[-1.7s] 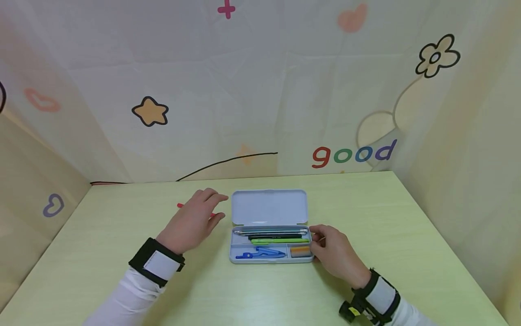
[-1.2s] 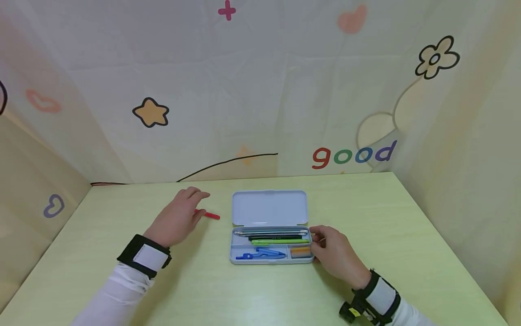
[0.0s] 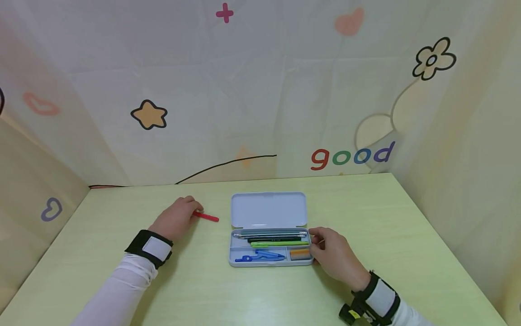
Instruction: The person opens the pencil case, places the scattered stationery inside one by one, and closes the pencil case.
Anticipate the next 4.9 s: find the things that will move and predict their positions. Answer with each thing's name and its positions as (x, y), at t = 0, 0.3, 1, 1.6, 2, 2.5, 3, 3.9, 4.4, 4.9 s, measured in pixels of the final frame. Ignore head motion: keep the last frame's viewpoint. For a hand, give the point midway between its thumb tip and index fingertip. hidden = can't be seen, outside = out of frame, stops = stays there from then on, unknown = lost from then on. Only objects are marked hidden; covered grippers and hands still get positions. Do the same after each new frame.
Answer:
red pen: (198, 215) (198, 217) (198, 218) (197, 216) (197, 216) (199, 216) (204, 216) (220, 214) (233, 217) (243, 218)
left hand: (207, 212) (206, 215) (205, 215) (203, 215) (203, 215) (205, 216) (210, 216) (225, 216) (236, 218) (246, 219)

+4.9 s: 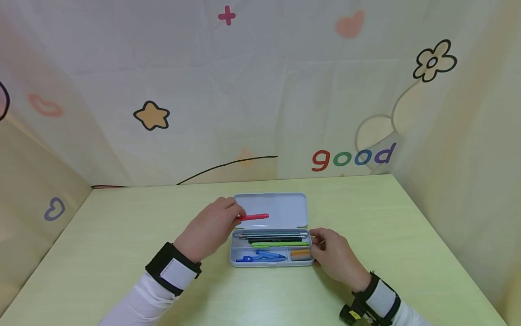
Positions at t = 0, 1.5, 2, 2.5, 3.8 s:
red pen: (244, 218) (270, 224) (276, 228) (279, 230) (280, 234)
left hand: (247, 219) (272, 223) (279, 226) (281, 227) (283, 231)

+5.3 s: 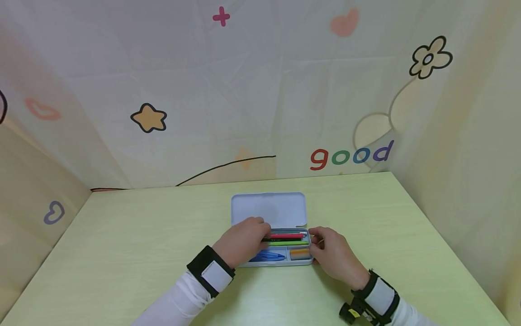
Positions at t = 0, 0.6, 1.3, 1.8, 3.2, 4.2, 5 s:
left hand: (271, 238) (269, 239) (268, 238) (267, 238) (235, 202) stops
right hand: (309, 234) (309, 234) (309, 234) (309, 234) (312, 203) (305, 196) (304, 196)

